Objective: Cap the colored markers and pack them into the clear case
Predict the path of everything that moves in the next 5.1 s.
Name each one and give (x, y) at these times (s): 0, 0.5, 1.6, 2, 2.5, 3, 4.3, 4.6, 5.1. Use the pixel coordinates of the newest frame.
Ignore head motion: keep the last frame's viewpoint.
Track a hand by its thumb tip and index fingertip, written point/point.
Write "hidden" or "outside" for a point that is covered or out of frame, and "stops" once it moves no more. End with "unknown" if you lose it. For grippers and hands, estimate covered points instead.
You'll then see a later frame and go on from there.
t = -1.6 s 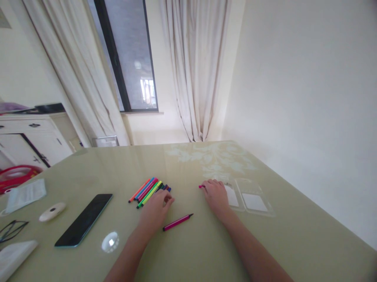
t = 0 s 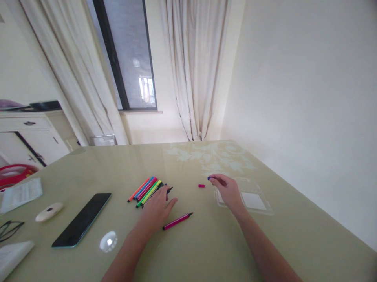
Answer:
dark blue marker: (167, 193) (178, 213) stops
brown marker: (160, 197) (160, 197) (172, 200) (179, 200) (172, 202) (171, 208) (174, 214) stops
purple marker: (158, 196) (158, 196) (158, 196) (158, 196) (158, 196) (158, 196) (166, 195) (176, 197) (180, 202)
dark blue marker cap: (210, 179) (201, 189) (204, 187) stops
brown marker cap: hidden hidden (179, 196) (184, 199) (204, 183) (201, 191) hidden hidden (203, 188)
purple marker cap: hidden hidden hidden hidden hidden hidden (172, 189) (184, 194) (193, 193)
left hand: (174, 198)/(172, 190) (184, 217)/(180, 212) (169, 200)/(170, 202) (179, 200)/(181, 202) (180, 200)/(174, 197) (176, 206)/(174, 207) (163, 198)/(164, 196) (172, 198)/(174, 200) (185, 202)/(175, 210)
right hand: (211, 178)/(209, 178) (203, 190)/(200, 190) (190, 197)/(186, 188) (187, 199)/(183, 199) (204, 184)/(199, 186) (201, 192)/(198, 193) (197, 191)/(193, 185) (187, 199)/(183, 190) (189, 197)/(183, 199)

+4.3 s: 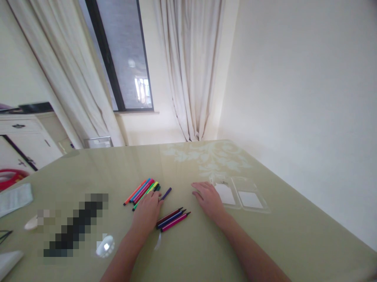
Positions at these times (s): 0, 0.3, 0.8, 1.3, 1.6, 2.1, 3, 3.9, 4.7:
purple marker: (163, 197) (173, 199) (176, 204) (168, 206) (169, 212) stops
dark green marker: (157, 190) (157, 190) (157, 190) (157, 190) (157, 190) (155, 194) (178, 197) (177, 201) (166, 205)
purple marker cap: (169, 190) (182, 195) (191, 193) (200, 192) (199, 193) (198, 190) hidden hidden (199, 190)
dark green marker cap: hidden hidden hidden hidden hidden (159, 189) (185, 196) (183, 199) (203, 183)
left hand: (160, 200)/(161, 198) (169, 200)/(172, 201) (183, 203)/(173, 212) (168, 200)/(167, 207) (170, 203)/(169, 211) (154, 199)/(154, 197) (174, 202)/(181, 199) (181, 203)/(179, 205) (169, 205)/(168, 205)
right hand: (195, 192)/(190, 186) (185, 200)/(181, 191) (186, 198)/(180, 200) (200, 194)/(197, 195) (197, 193)/(195, 194) (199, 189)/(195, 191) (183, 199)/(182, 195) (184, 198)/(179, 199) (203, 184)/(201, 182)

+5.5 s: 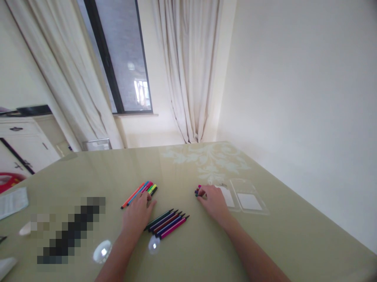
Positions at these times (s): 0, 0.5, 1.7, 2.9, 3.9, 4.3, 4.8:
black marker: (153, 193) (162, 197) (158, 201) (161, 215) stops
yellow marker: (153, 189) (153, 189) (153, 189) (167, 197) (152, 201) (156, 210) (156, 210)
black marker cap: (156, 189) (170, 191) (197, 191) hidden (197, 195) hidden hidden
yellow marker cap: hidden hidden (154, 187) (174, 195) (195, 181) (187, 188) (189, 187)
left hand: (152, 200)/(150, 201) (162, 199)/(160, 201) (163, 199)/(158, 203) (165, 199)/(165, 200) (158, 200)/(158, 199) (155, 196)/(156, 200) (145, 198)/(143, 196)
right hand: (201, 197)/(198, 197) (191, 195)/(191, 192) (196, 191)/(193, 191) (183, 200)/(181, 192) (199, 183)/(196, 181) (192, 194)/(187, 193) (191, 192)/(189, 191)

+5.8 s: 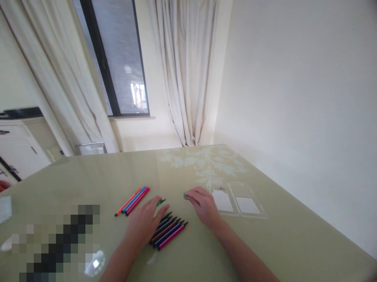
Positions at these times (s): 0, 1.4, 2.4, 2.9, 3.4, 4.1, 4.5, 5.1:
bright green marker: (158, 204) (150, 217) stops
red marker: (138, 201) (145, 199) (151, 204) (150, 215) stops
pink marker: (136, 200) (136, 200) (136, 200) (136, 200) (140, 199) (162, 209) (146, 208) (147, 213)
red marker cap: hidden (152, 192) (187, 198) (187, 202) hidden hidden hidden hidden
pink marker cap: hidden hidden hidden (146, 189) (147, 191) (187, 198) (191, 200) (190, 199)
left hand: (165, 205)/(162, 203) (141, 203)/(139, 204) (157, 202)/(152, 202) (137, 203)/(136, 202) (137, 203)/(136, 205) (174, 208)/(164, 210) (155, 203)/(147, 208) (134, 203)/(133, 203)
right hand: (186, 197)/(182, 197) (186, 203)/(183, 200) (188, 198)/(186, 199) (189, 204)/(187, 205) (189, 202)/(187, 203) (186, 199)/(182, 198) (190, 199)/(189, 200) (192, 199)/(188, 200)

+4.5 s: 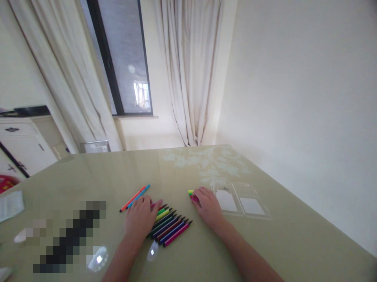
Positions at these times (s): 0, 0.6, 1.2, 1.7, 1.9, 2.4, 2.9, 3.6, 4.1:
light blue marker: (140, 196) (143, 196) (182, 201) (161, 199) (153, 200) (149, 211) stops
orange marker: (133, 199) (133, 199) (133, 199) (133, 199) (133, 199) (136, 196) (141, 200) (178, 198) (186, 208)
light blue marker cap: (148, 186) (146, 190) (185, 200) (197, 190) (197, 194) (195, 197) (193, 200) stops
orange marker cap: hidden hidden (143, 189) (143, 189) (143, 189) (140, 189) (145, 194) (175, 196) (182, 207)
left hand: (159, 201)/(151, 207) (138, 201)/(137, 201) (172, 203)/(175, 203) (165, 199)/(156, 206) (153, 198)/(148, 202) (137, 201)/(135, 198) (134, 197)/(135, 198) (166, 198)/(169, 198) (179, 210)/(178, 211)
right hand: (194, 199)/(192, 199) (195, 199)/(192, 200) (186, 202)/(183, 198) (196, 193)/(193, 191) (196, 194)/(194, 194) (195, 200)/(193, 201) (192, 201)/(190, 201) (184, 204)/(183, 191) (182, 208)/(180, 208)

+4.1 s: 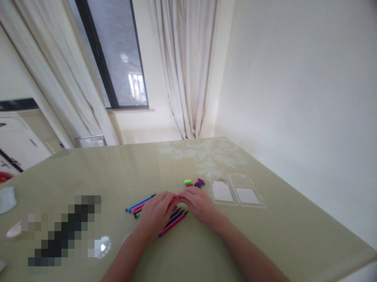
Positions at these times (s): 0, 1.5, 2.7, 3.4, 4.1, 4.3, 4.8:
magenta marker: (174, 224) (174, 224) (180, 218) (171, 205) stops
dark blue marker: (172, 221) (172, 221) (179, 215) (169, 203) stops
bright green marker: (152, 207) (152, 207) (146, 212) (143, 202) stops
pink marker: (137, 209) (137, 209) (141, 208) (137, 200) stops
orange marker: (174, 200) (145, 187) (135, 203) (133, 195) stops
clear plastic case: (234, 191) (234, 191) (234, 191) (234, 191) (229, 190) (223, 189) (216, 185)
magenta marker cap: (201, 180) hidden hidden hidden hidden (196, 178) (191, 177)
orange marker cap: (178, 198) (199, 178) (187, 192) (188, 189) (189, 192) (189, 192) (185, 195)
left hand: (176, 201)/(176, 202) (152, 187)/(147, 190) (184, 213)/(171, 194) (176, 201)/(161, 185) (174, 202)/(160, 189) (174, 202)/(161, 188) (173, 201)/(163, 187)
right hand: (179, 199)/(177, 199) (201, 178)/(196, 177) (187, 192)/(187, 192) (189, 190)/(188, 190) (204, 184)/(204, 186) (200, 186)/(198, 186) (195, 187)/(190, 185)

